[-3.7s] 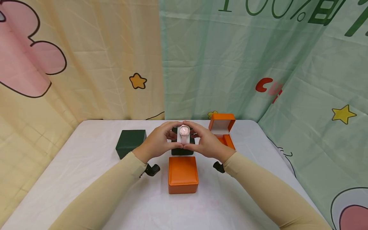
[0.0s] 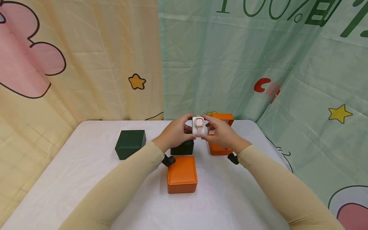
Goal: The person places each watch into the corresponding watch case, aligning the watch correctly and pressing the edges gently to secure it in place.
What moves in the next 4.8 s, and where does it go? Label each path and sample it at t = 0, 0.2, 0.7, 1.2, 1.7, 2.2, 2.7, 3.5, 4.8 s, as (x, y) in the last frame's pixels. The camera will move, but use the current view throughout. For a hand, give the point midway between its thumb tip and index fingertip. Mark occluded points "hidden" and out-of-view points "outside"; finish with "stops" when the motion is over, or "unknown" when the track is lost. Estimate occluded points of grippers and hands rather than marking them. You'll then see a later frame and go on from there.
pink watch on white cushion: (198, 126) (203, 125) (215, 129) (222, 133) (223, 138) (223, 141) stops
left hand: (195, 127) (200, 127) (212, 129) (219, 136) (219, 142) (220, 145) (219, 146) (219, 146) (222, 144)
right hand: (200, 126) (205, 126) (214, 128) (222, 133) (223, 138) (223, 140) stops

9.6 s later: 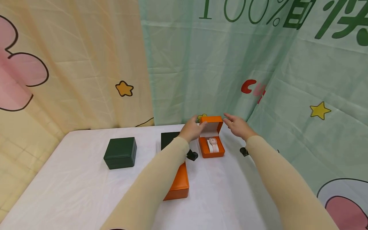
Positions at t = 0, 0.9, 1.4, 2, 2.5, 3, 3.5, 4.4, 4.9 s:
left hand: (201, 119) (202, 119) (203, 120) (203, 122) (204, 124) (204, 126) (205, 129) (206, 131) (206, 134)
right hand: (223, 116) (220, 118) (219, 119) (219, 120) (220, 122) (221, 124) (221, 128) (221, 129) (221, 131)

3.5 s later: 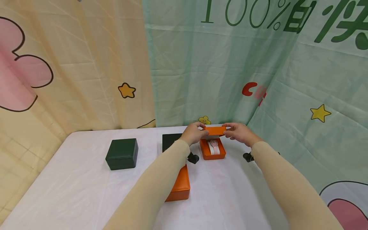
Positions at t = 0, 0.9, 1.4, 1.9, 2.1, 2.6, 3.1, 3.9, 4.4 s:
left hand: (206, 130) (207, 132) (207, 135) (208, 136) (207, 136) (206, 138) (207, 140) (207, 145) (207, 148)
right hand: (222, 129) (222, 131) (222, 133) (221, 133) (221, 135) (221, 136) (222, 138) (222, 143) (221, 145)

